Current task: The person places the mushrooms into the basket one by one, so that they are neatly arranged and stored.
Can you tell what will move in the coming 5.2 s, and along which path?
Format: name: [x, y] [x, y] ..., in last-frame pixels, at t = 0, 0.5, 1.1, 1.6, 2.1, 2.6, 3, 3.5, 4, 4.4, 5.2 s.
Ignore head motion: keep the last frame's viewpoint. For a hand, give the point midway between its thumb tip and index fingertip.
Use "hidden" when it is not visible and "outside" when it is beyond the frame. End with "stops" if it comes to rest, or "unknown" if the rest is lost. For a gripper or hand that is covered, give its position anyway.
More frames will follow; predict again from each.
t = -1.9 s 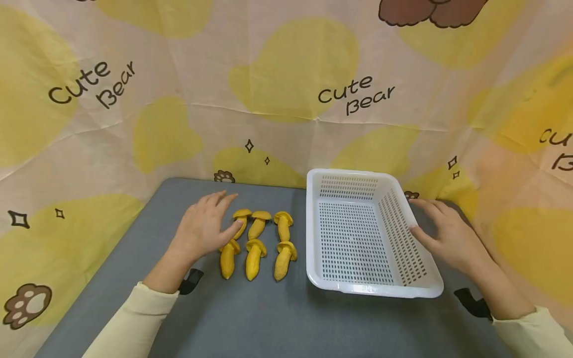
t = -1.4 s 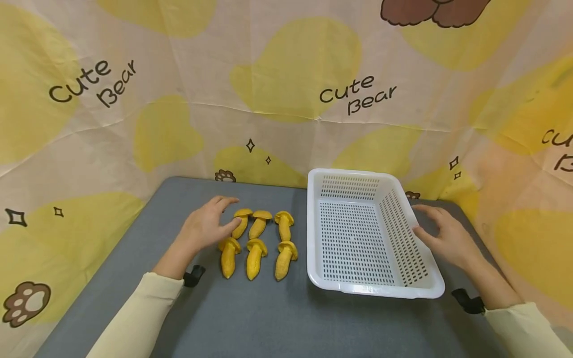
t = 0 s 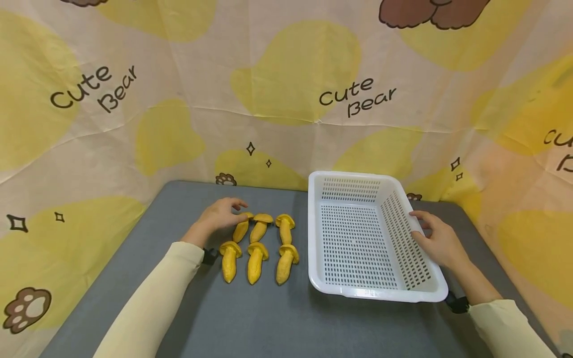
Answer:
yellow mushroom: [242, 228] [241, 228] [240, 228] [239, 225] [249, 216] [265, 207] [283, 201] [311, 197] [329, 199] [336, 207] [335, 212]
left hand: [244, 212] [244, 215] [243, 216] [241, 212] [249, 204] [267, 194] [282, 188] [309, 185] [330, 188] [340, 197] [337, 202]

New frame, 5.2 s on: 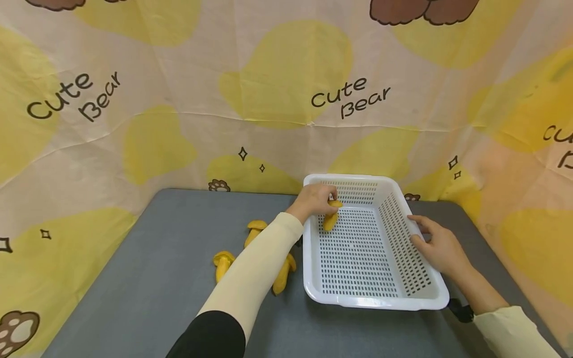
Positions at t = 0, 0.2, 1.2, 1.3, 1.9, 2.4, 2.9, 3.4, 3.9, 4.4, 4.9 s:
left hand: [334, 205] [333, 207] [327, 214] [327, 214] [325, 215] [337, 206] [341, 192] [304, 190] [275, 208] [265, 223] [261, 227]

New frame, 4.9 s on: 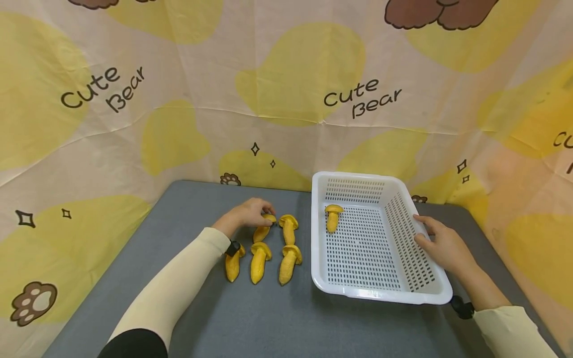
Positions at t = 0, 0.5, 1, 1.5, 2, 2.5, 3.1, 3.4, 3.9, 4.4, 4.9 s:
yellow mushroom: [263, 229] [263, 228] [265, 222] [275, 216] [298, 205] [338, 201] [365, 209] [367, 215] [360, 220] [355, 220] [354, 219]
left hand: [271, 220] [271, 220] [274, 211] [282, 204] [305, 193] [344, 188] [370, 196] [371, 203] [365, 209] [361, 210] [364, 206]

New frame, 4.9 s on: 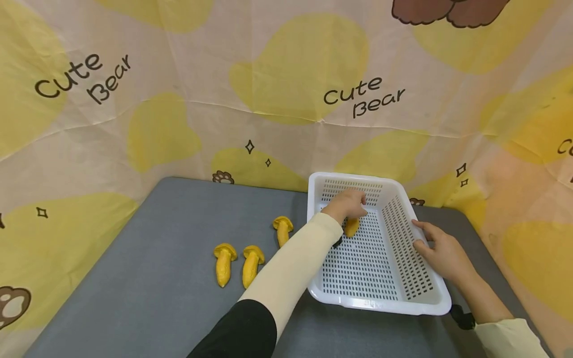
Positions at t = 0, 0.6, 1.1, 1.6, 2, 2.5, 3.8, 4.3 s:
left hand: [362, 209] [369, 199] [360, 191] [336, 189] [317, 192] [300, 205] [287, 224] [285, 216]

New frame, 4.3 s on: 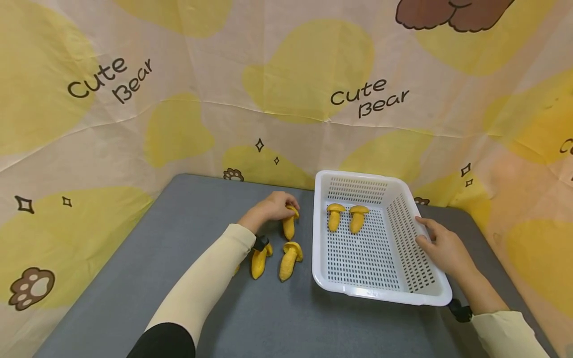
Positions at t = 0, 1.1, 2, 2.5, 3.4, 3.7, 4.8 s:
yellow mushroom: [289, 222] [308, 195] [359, 200] [383, 218] stops
left hand: [293, 212] [308, 182] [362, 186] [386, 203] [383, 210] [380, 209] [379, 207]

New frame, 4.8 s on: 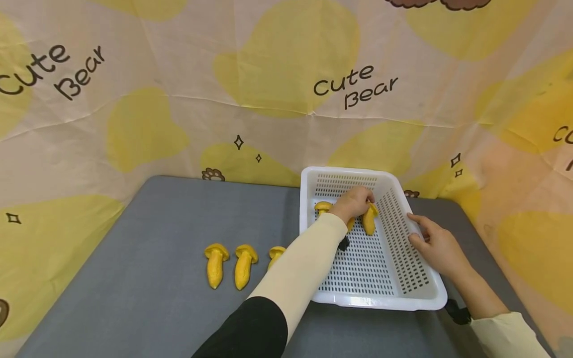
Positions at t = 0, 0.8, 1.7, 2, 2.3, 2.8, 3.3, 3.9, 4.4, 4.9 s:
yellow mushroom: [276, 256] [276, 256] [276, 256] [276, 256] [276, 256] [276, 256] [276, 256] [276, 256] [281, 290] [280, 285]
left hand: [368, 204] [384, 185] [340, 183] [323, 190] [304, 196] [283, 208] [281, 236] [283, 252] stops

